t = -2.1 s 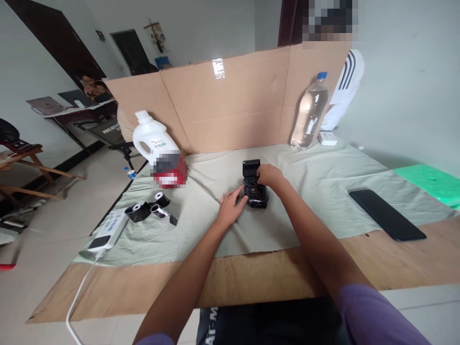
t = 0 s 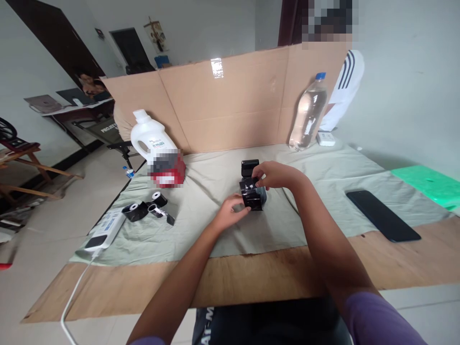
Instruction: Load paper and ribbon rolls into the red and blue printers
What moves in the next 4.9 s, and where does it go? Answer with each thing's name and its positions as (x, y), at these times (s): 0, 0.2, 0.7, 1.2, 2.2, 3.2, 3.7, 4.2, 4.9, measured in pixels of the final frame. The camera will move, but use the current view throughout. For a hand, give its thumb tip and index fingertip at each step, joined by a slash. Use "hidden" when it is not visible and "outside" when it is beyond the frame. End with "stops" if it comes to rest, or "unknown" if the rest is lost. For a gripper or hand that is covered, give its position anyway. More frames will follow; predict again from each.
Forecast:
black roll with white core: (248, 185) (246, 183) (232, 181) (231, 183) (232, 184) (227, 185) stops
left hand: (250, 207)/(249, 208) (241, 199)/(240, 205) (223, 187)/(218, 177) (228, 189)/(221, 176) (229, 191)/(223, 180) (223, 187)/(221, 184) (228, 191)/(223, 181) (230, 194)/(226, 182) (227, 191)/(220, 197)
right hand: (259, 185)/(254, 183) (256, 181)/(253, 179) (242, 181)/(240, 179) (240, 182)/(238, 181) (236, 186)/(228, 182) (232, 190)/(224, 185) (231, 187)/(223, 187) (230, 186)/(232, 190) (231, 191)/(226, 185)

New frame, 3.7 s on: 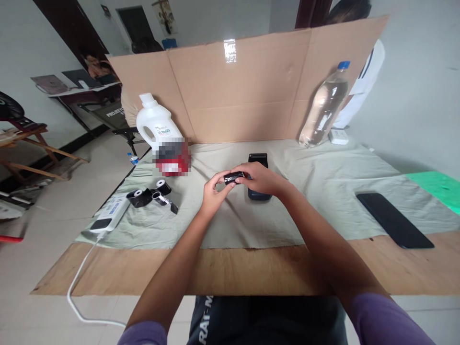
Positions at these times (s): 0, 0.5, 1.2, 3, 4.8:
black roll with white core: (234, 177) (233, 179) (231, 180) (175, 180) (175, 181)
black roll with white core: (163, 187) (163, 187) (163, 187) (163, 187) (168, 170)
left hand: (234, 183)/(230, 173) (236, 186)/(232, 175) (233, 184)/(226, 190) (204, 173)/(219, 182) unknown
right hand: (238, 180)/(230, 179) (238, 178)/(239, 183) (238, 184)/(232, 177) (176, 181)/(172, 179) (166, 162)/(170, 164)

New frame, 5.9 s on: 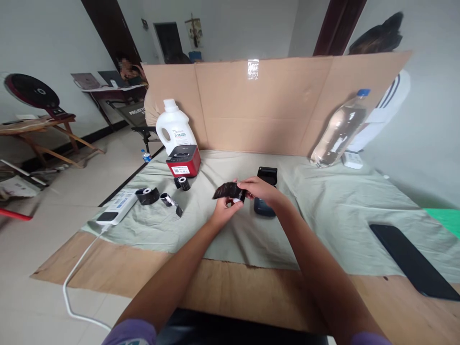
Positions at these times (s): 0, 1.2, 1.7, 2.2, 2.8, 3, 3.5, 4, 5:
black roll with white core: (234, 193) (228, 193) (267, 187) (266, 189) (265, 192) (266, 192) (266, 192) hidden hidden
right hand: (237, 185)/(240, 193) (232, 199)/(235, 192) (279, 188)/(267, 181) (276, 189)/(267, 184) (276, 191)/(265, 184) (276, 189)/(269, 185) (277, 175)/(277, 171) (275, 188)/(272, 179) (276, 194)/(271, 181)

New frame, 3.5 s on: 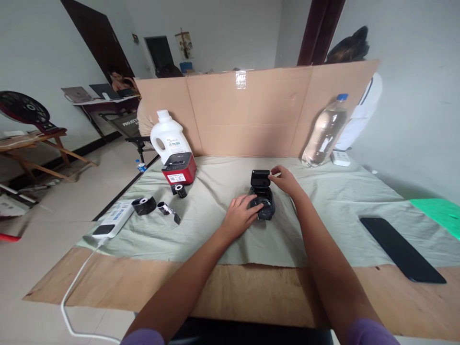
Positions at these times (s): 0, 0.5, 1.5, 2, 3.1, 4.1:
dark blue portable printer: (263, 200) (261, 201) (265, 203) (265, 201) (264, 201) (315, 172)
left hand: (257, 213)/(264, 205) (257, 215)/(264, 210) (258, 215)/(259, 191) (257, 211)/(258, 191) (256, 202)/(256, 187) (310, 170)/(308, 161)
right hand: (270, 176)/(270, 173) (269, 189)/(266, 181) (270, 195)/(265, 182) (271, 194)/(267, 184) (267, 212)/(266, 192) (312, 181)/(318, 167)

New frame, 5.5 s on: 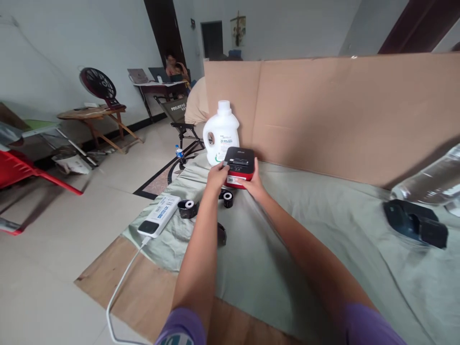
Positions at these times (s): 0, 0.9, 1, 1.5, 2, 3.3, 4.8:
red and black printer: (239, 167) (330, 236) (330, 237) (330, 237) (330, 238) (330, 236) (329, 240)
left hand: (227, 165)/(230, 163) (326, 255)/(313, 224) (324, 254)/(313, 225) (319, 252)/(310, 237) (317, 252)/(311, 235) (315, 253)/(313, 232) (313, 260)/(310, 230)
right hand: (235, 178)/(256, 155) (328, 264)/(360, 225) (329, 264)/(362, 226) (332, 264)/(362, 229) (385, 252)/(351, 233) (318, 222)/(309, 222) outside

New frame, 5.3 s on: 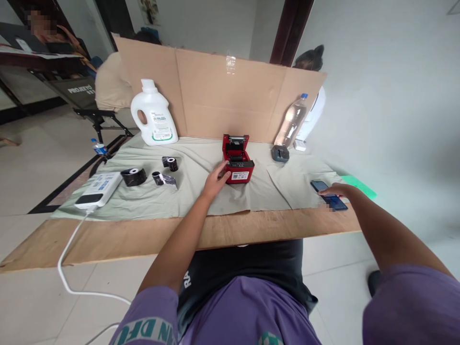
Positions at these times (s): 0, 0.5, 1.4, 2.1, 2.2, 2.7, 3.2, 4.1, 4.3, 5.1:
small white roll with black strip: (236, 158) (236, 158) (237, 157) (238, 156) (237, 156) (237, 156) (232, 144) (162, 137) (148, 150) (144, 156)
right hand: (319, 190)/(328, 190) (299, 168)/(304, 170) (232, 155)/(235, 158) (235, 158)/(235, 161) (235, 159)/(232, 160) (239, 162)/(236, 165) (234, 147)/(233, 146) (165, 141)/(161, 138) (150, 150)/(152, 149) (150, 170)/(152, 172)

